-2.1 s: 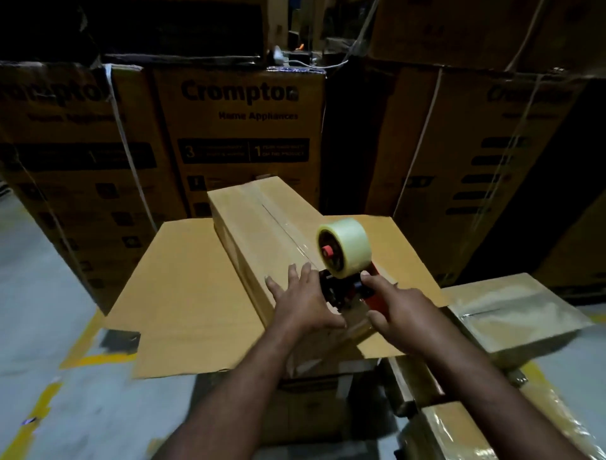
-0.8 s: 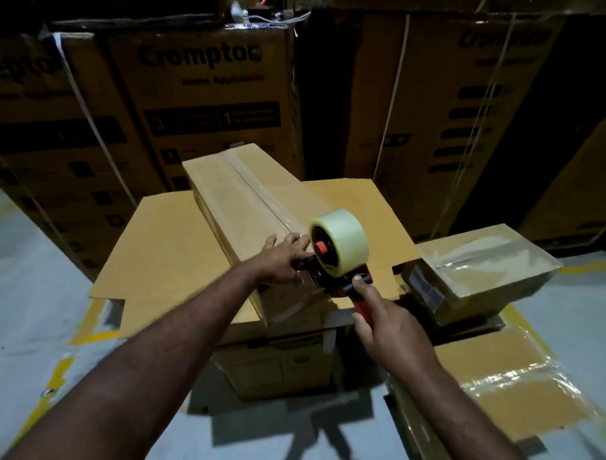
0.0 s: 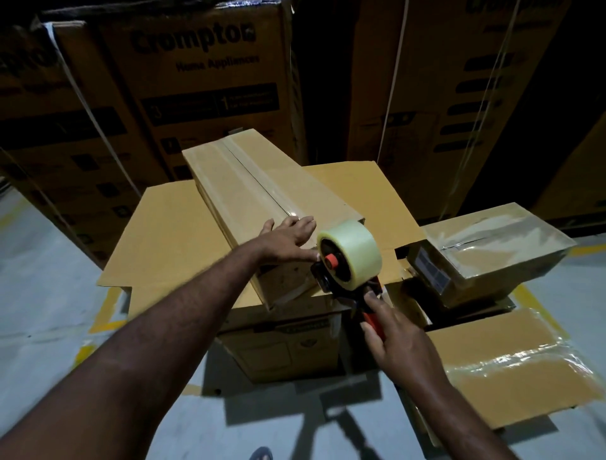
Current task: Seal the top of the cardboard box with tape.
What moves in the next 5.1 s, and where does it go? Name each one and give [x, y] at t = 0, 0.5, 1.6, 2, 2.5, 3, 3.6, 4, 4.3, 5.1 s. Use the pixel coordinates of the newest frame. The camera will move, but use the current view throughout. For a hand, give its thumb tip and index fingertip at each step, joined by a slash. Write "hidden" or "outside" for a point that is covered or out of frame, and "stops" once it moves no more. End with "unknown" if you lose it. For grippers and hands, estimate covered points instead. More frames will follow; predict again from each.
long plain cardboard box: [265, 204] [266, 204] [265, 204] [266, 201] [261, 202] [263, 203] [267, 210] [248, 221] [244, 221] [260, 205]
red and black tape dispenser with tape roll: [352, 277] [344, 279] [344, 275] [391, 245] [373, 230] [391, 217] [362, 218] [337, 202] [285, 197] [204, 188]
left hand: [323, 253]/[314, 219] [320, 256]/[316, 219] [318, 267]/[312, 219] [321, 250]/[309, 221] [323, 246]/[312, 230] [318, 243]/[310, 233] [317, 258]/[313, 235] [206, 278]/[229, 258] [241, 245]/[221, 228] [200, 226]/[201, 229]
right hand: [359, 327]/[363, 287] [353, 324]/[355, 287] [345, 315]/[354, 282] [383, 281]/[402, 247] [369, 267]/[390, 228] [384, 254]/[406, 217] [355, 255]/[376, 215] [333, 236]/[351, 199] [286, 230]/[299, 194] [206, 219]/[213, 184]

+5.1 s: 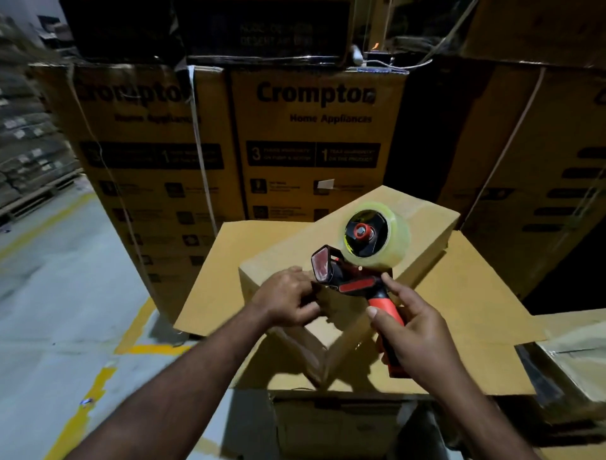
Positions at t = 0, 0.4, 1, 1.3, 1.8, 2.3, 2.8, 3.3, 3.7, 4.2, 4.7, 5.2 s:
long plain cardboard box: [350, 266] [364, 254] stops
red and black tape dispenser with tape roll: [367, 270] [350, 255] [337, 230] [336, 230] [295, 232] [281, 236] [276, 239] [276, 240] [278, 241] [276, 242] [272, 243] [268, 239]
left hand: [322, 297]/[312, 296] [293, 244]/[313, 275] [303, 244]/[316, 260] [286, 252]/[291, 254] [253, 229]/[251, 233] [252, 232]/[249, 235] [250, 237]/[248, 241] [250, 240]/[247, 244] [248, 239]/[246, 243] [250, 244]/[248, 246] [253, 236]/[252, 245] [253, 243]/[259, 251]
right hand: [367, 308]/[381, 268] [356, 296]/[369, 254] [354, 281]/[356, 237] [351, 280]/[352, 240] [310, 280]/[312, 237] [293, 283]/[297, 241] [288, 284]/[291, 242] [287, 283]/[291, 242] [288, 287]/[290, 245] [287, 284]/[289, 246] [286, 285]/[287, 246] [284, 271]/[282, 239]

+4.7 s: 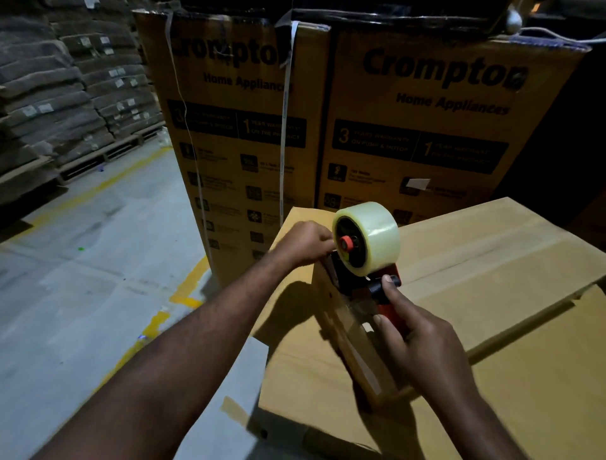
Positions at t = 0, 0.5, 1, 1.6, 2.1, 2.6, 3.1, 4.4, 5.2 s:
red and black tape dispenser with tape roll: [365, 264] [360, 256] [385, 291] [419, 336] [441, 362] [461, 406] [480, 435] outside [462, 457]
left hand: [333, 239]/[330, 250] [330, 247]/[336, 257] [336, 244]/[335, 241] [376, 296]/[360, 250] [372, 320]/[381, 282] [405, 338]/[408, 319] [425, 370]/[410, 319] [412, 373]/[404, 298] [407, 385]/[404, 302]
right hand: [374, 321]/[386, 273] [374, 302]/[377, 259] [406, 352]/[406, 294] [453, 399]/[449, 329] [472, 426]/[471, 350] outside/[498, 398] outside/[523, 438] outside outside

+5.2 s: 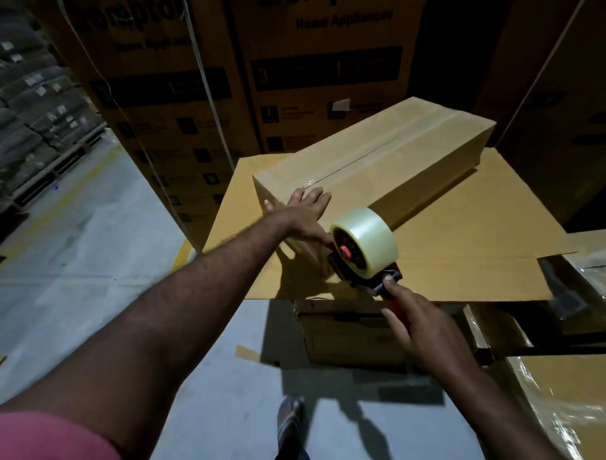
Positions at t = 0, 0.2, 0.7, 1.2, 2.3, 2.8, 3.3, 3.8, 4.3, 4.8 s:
long plain cardboard box: [374, 171] [376, 171] [377, 167] [373, 171] [371, 181] [378, 187] [339, 201] [355, 195] [354, 188] [354, 188]
red and black tape dispenser with tape roll: [367, 267] [366, 266] [356, 255] [384, 256] [416, 220] [410, 188] [512, 147] outside [601, 102] [570, 91]
left hand: [336, 245]/[328, 191] [335, 248]/[329, 193] [327, 245]/[323, 193] [337, 244]/[325, 190] [311, 243]/[326, 206] [357, 219]/[350, 193] [477, 200]/[479, 157] [535, 194]/[530, 179] [524, 96]/[524, 148] [502, 109]/[502, 127]
right hand: [382, 315]/[384, 273] [379, 312]/[382, 272] [366, 298]/[369, 260] [399, 296]/[402, 259] [423, 261]/[438, 218] [416, 227]/[429, 188] [498, 182]/[532, 146] outside [581, 139]/outside [550, 134]/[591, 91]

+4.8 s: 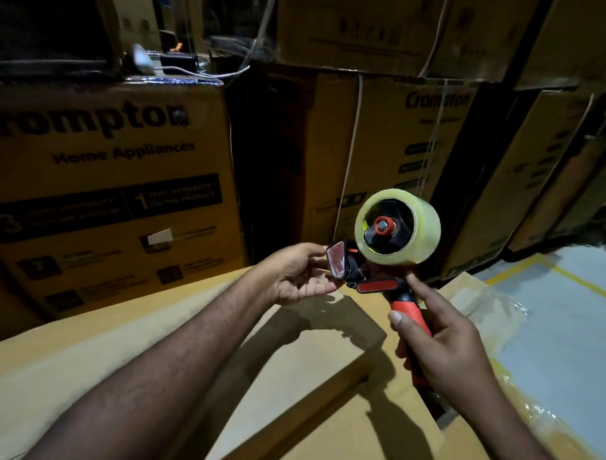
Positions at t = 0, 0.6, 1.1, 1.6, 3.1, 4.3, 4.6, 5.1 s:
long plain cardboard box: [185, 375] [185, 375] [185, 375] [185, 375] [185, 375] [199, 368] [202, 361] [201, 364]
red and black tape dispenser with tape roll: [390, 266] [378, 264] [364, 271] [354, 269] [335, 263] [358, 284] [379, 303] [374, 305]
left hand: [332, 255]/[337, 271] [324, 273]/[328, 281] [310, 279]/[319, 276] [300, 251]/[301, 249] [290, 248]/[292, 249] [308, 250]/[301, 261] [334, 276]/[334, 272] [340, 289]/[342, 289]
right hand: [390, 315]/[408, 268] [384, 315]/[399, 270] [372, 325]/[381, 279] [362, 326]/[373, 276] [340, 310]/[347, 271] [380, 322]/[379, 276] [401, 345]/[397, 296] [403, 351]/[396, 302]

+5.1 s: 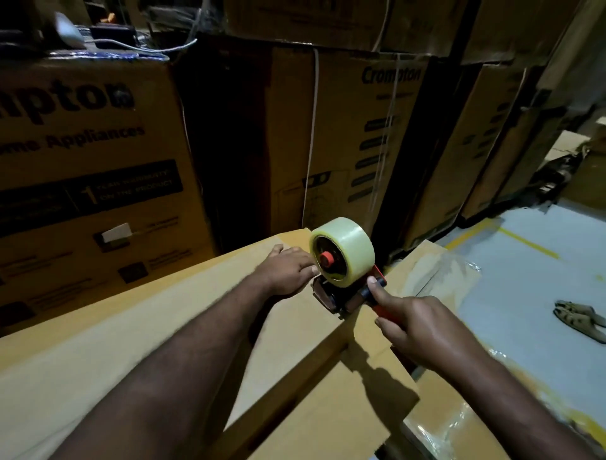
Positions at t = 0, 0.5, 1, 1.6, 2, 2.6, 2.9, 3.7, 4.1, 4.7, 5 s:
long plain cardboard box: [180, 356] [181, 350] [141, 359] [130, 375] [125, 378] [123, 378] [127, 372] [132, 378] [129, 384] [111, 400] [81, 413]
red and black tape dispenser with tape roll: [347, 275] [381, 303] [320, 291] [333, 318] [340, 333] [333, 328] [331, 323] [340, 340] [377, 325] [366, 294] [325, 295]
left hand: [314, 265]/[316, 266] [335, 304]/[344, 272] [284, 316]/[298, 271] [285, 322]/[306, 298] [285, 321]/[311, 309] [306, 330]/[302, 275] [308, 325]/[305, 282] [313, 333]/[304, 280] [306, 302]/[289, 277] [307, 344]/[295, 329] [268, 441]/[259, 401]
right hand: [377, 314]/[368, 269] [403, 360]/[403, 310] [340, 340]/[349, 292] [353, 385]/[355, 330] [359, 405]/[362, 347] [346, 394]/[350, 339] [348, 385]/[351, 335] [346, 391]/[355, 349] [387, 361]/[396, 327] [361, 312]/[360, 298] [322, 315]/[322, 301]

